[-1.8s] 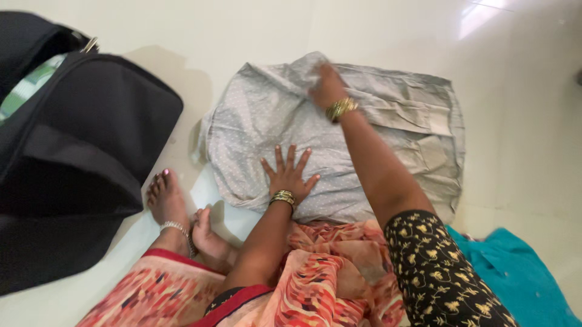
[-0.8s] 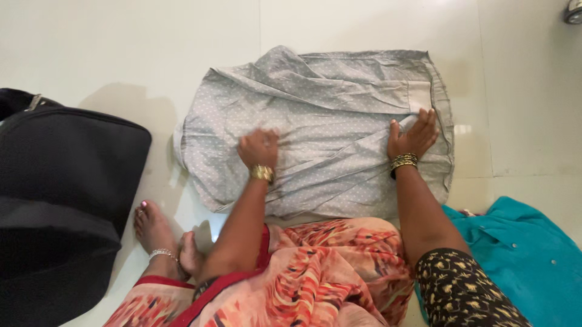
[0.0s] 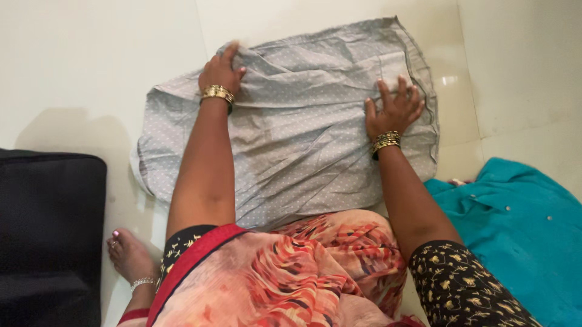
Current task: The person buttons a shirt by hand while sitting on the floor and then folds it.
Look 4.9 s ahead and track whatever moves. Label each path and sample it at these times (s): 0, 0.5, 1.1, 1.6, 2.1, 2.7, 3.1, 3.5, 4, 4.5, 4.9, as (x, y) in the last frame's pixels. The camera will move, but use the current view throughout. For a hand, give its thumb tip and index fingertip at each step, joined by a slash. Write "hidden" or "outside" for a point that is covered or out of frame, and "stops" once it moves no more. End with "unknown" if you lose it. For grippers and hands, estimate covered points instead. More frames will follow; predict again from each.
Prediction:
grey polka-dot shirt: (291, 127) (293, 124) (296, 125) (302, 130) (302, 138) (293, 129) (303, 129) (299, 120) (300, 121) (301, 124) (299, 132)
left hand: (241, 69)/(232, 46) (246, 59)/(242, 41) (251, 69)/(229, 39) (242, 152)/(231, 137) (263, 131)/(268, 129) (202, 98)/(212, 93) (283, 176)/(266, 162) (286, 169)/(266, 142) (284, 172)/(265, 146) (284, 175)/(263, 150) (283, 175)/(264, 151)
right hand: (367, 102)/(379, 83) (368, 101)/(385, 76) (371, 102)/(385, 79) (373, 99)/(379, 83) (434, 62)/(440, 54) (426, 87)/(434, 76) (370, 112)/(379, 101) (384, 107)/(411, 99) (421, 96)/(437, 87) (361, 111)/(364, 106) (286, 73)/(292, 63)

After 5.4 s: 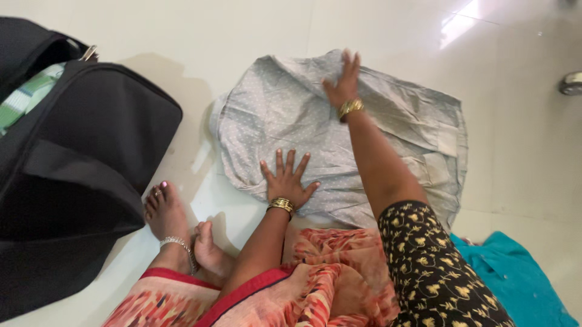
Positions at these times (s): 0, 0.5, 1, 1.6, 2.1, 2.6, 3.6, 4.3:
grey polka-dot shirt: (336, 143) (336, 141) (335, 138) (338, 143) (336, 141) (338, 139) (355, 130) (353, 140)
left hand: (318, 184)/(307, 153) (316, 184)/(305, 154) (316, 182)/(304, 153) (316, 182)/(305, 153) (316, 182)/(304, 153) (319, 181)/(307, 151) (323, 174)/(312, 142) (324, 188)/(311, 157)
right hand: (323, 80)/(346, 54) (415, 144)/(439, 136) (442, 137)/(445, 140) (458, 98)/(473, 98) (472, 140)/(495, 139) (374, 127)/(395, 114) (406, 172)/(427, 151) (389, 199)/(403, 177)

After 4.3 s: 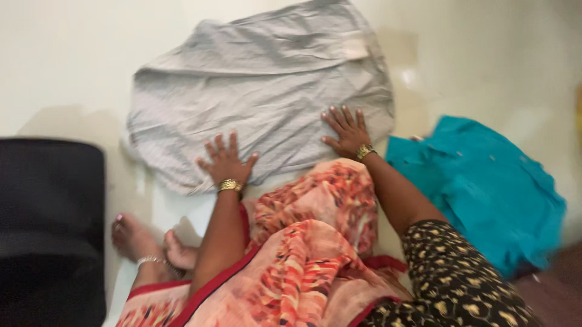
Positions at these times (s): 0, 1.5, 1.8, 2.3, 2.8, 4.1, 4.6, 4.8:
grey polka-dot shirt: (264, 98) (280, 100) (281, 98) (279, 99) (268, 85) (276, 101) (278, 96) (278, 89)
left hand: (257, 155)/(232, 132) (234, 189)/(222, 165) (229, 186)/(221, 168) (219, 181)/(218, 176) (212, 133)/(205, 130) (255, 163)/(240, 140) (259, 157)/(240, 133) (254, 148)/(233, 124)
right hand: (325, 137)/(328, 111) (386, 149)/(395, 146) (385, 158)/(395, 145) (399, 138)/(401, 132) (372, 54)/(375, 58) (347, 117)/(354, 94) (362, 111)/(379, 87) (359, 106)/(377, 82)

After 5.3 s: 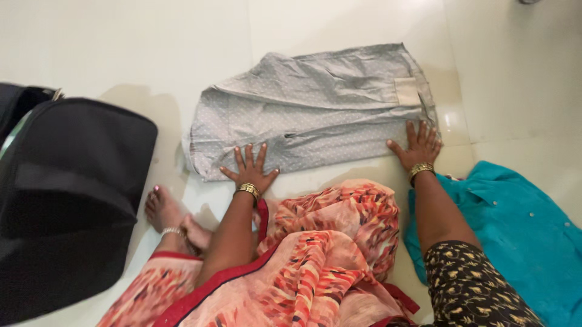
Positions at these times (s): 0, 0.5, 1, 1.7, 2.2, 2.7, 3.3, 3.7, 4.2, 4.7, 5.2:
grey polka-dot shirt: (312, 115) (304, 118) (290, 114) (289, 130) (292, 134) (289, 134) (301, 134) (277, 119) (278, 119) (269, 120) (267, 120)
left hand: (278, 171)/(263, 145) (261, 153)/(254, 145) (240, 64)/(226, 41) (236, 135)/(243, 131) (267, 128)/(248, 106) (264, 122)/(243, 97) (175, 122)/(165, 117) (208, 139)/(199, 132) (271, 122)/(256, 97) (265, 121)/(247, 98) (265, 121)/(247, 100)
right hand: (387, 144)/(409, 120) (329, 109)/(342, 96) (304, 122)/(313, 103) (369, 89)/(389, 79) (367, 96)/(379, 86) (388, 119)/(398, 105) (311, 136)/(323, 105) (304, 136)/(310, 98) (374, 109)/(402, 99) (386, 115)/(406, 107) (402, 99)/(411, 99)

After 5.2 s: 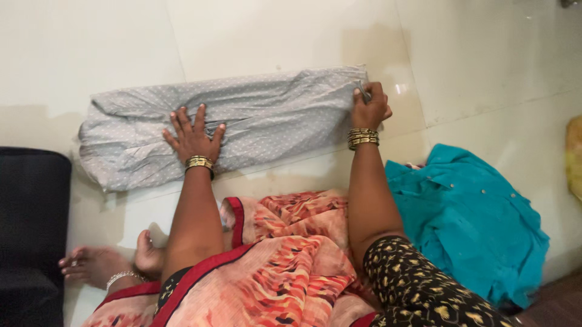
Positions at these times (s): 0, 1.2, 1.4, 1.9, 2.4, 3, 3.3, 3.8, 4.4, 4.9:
left hand: (224, 127)/(202, 107) (128, 164)/(115, 164) (119, 158)/(111, 163) (205, 146)/(194, 140) (194, 132)/(188, 133) (187, 124)/(182, 128) (182, 123)/(180, 126) (186, 123)/(178, 128) (224, 123)/(213, 106) (224, 131)/(207, 113)
right hand: (355, 93)/(364, 92) (354, 99)/(359, 102) (354, 99)/(358, 102) (355, 98)/(359, 102) (355, 98)/(359, 101) (356, 97)/(360, 101) (357, 95)/(359, 100) (353, 94)/(358, 99) (352, 96)/(356, 97) (262, 126)/(266, 99)

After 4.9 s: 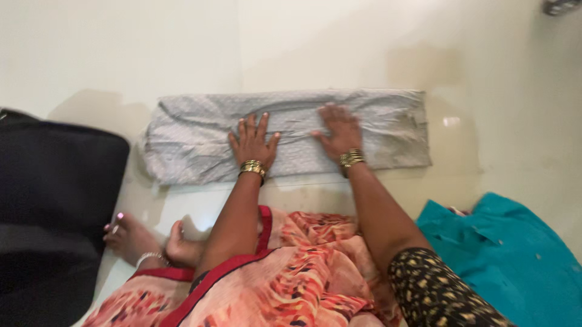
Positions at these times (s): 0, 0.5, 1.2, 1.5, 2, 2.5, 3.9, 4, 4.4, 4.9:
left hand: (277, 134)/(263, 115) (204, 112)/(183, 107) (306, 132)/(292, 108) (252, 105)/(231, 86) (270, 117)/(251, 97) (288, 124)/(268, 102) (281, 123)/(269, 102) (283, 124)/(268, 102) (286, 126)/(268, 101) (279, 122)/(269, 102)
right hand: (312, 134)/(320, 109) (324, 128)/(340, 103) (321, 122)/(328, 100) (348, 111)/(367, 90) (348, 113)/(368, 91) (442, 115)/(445, 114) (421, 120)/(426, 121) (422, 113)/(424, 118) (425, 106)/(433, 106) (419, 118)/(426, 117)

